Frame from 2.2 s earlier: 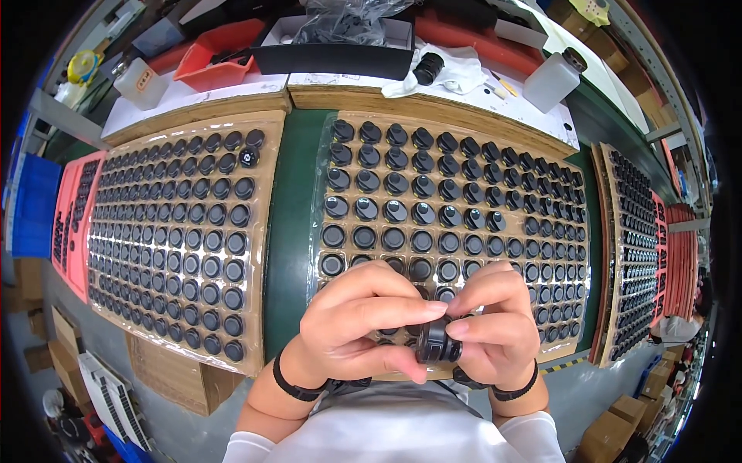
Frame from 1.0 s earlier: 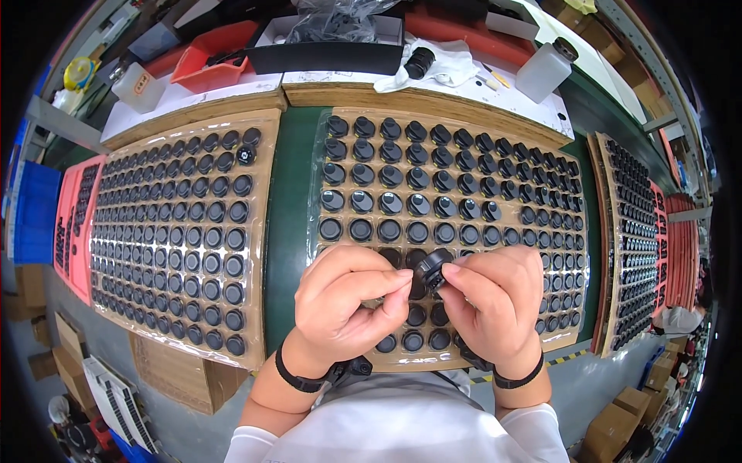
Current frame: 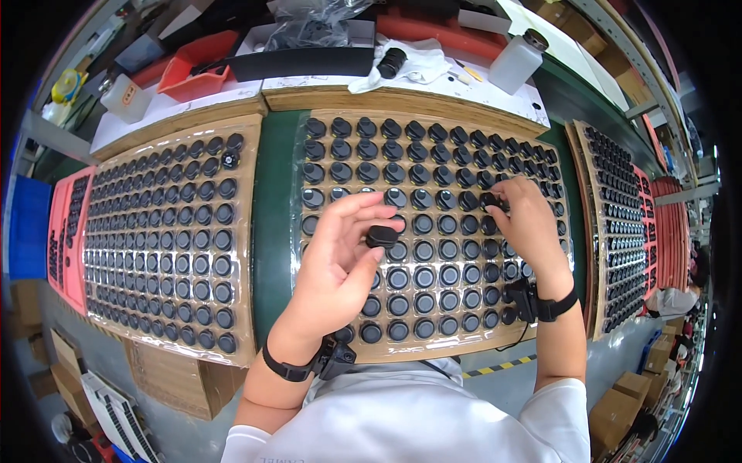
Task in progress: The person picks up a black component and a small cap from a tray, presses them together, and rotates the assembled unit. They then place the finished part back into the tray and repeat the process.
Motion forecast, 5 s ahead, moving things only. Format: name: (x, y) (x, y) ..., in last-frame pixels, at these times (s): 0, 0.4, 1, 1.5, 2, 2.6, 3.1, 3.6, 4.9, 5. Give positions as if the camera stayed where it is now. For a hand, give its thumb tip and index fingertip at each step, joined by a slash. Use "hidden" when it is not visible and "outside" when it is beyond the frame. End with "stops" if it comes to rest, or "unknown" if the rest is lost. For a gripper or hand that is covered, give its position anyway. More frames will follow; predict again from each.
black round component: (504, 203) (504, 203) (511, 203) (412, 250) (388, 255) (393, 258) (391, 258) (388, 257) hidden hidden
small black cap: (381, 236) (391, 248) hidden hidden (450, 232) (443, 249) (437, 255) (406, 256) hidden hidden
small black cap: hidden hidden (351, 243) (363, 257) (347, 258) (348, 261) (347, 260) (346, 259) (361, 251) (359, 251)
left hand: (375, 255)/(377, 195) (383, 255)/(365, 177) (366, 253)/(384, 217) (400, 269)/(402, 228) (396, 280)/(385, 231) (396, 279)/(384, 235) unknown
right hand: (495, 206)/(497, 192) (397, 251)/(391, 234) (512, 206)/(515, 192) (434, 257)/(429, 234) (461, 226)/(435, 208) (418, 247)/(412, 223) (417, 246)/(403, 226) (403, 264)/(404, 224) (480, 214)/(482, 196) (462, 226)/(464, 207)

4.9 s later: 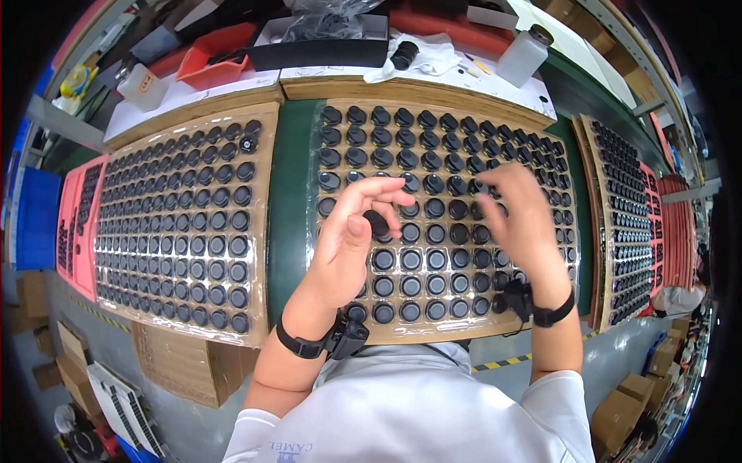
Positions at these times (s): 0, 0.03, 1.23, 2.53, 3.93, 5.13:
black round component: hidden hidden (542, 196) (406, 229) (397, 225) (541, 191)
small black cap: (377, 225) (375, 225) hidden (419, 229) (412, 223) (541, 189)
left hand: (355, 221)/(398, 182) (354, 221)/(397, 181) (394, 224)/(404, 197) (404, 252)/(400, 207) (401, 247)/(393, 199) (381, 217)/(387, 189)
right hand: (490, 199)/(492, 181) (473, 208)/(475, 189) (533, 198)/(535, 187) (412, 237)/(422, 201) (414, 238)/(422, 199) (532, 197)/(536, 186)

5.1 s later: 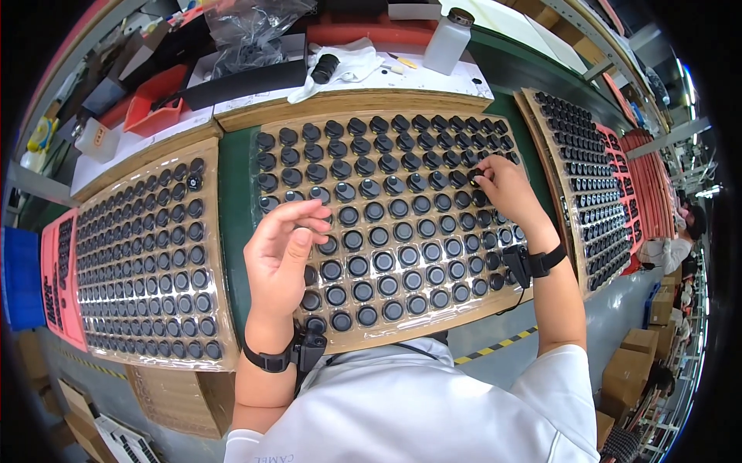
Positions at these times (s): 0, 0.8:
left hand: (310, 231)/(316, 203) (221, 232)/(241, 199)
right hand: (480, 181)/(482, 169) (517, 156)/(514, 146)

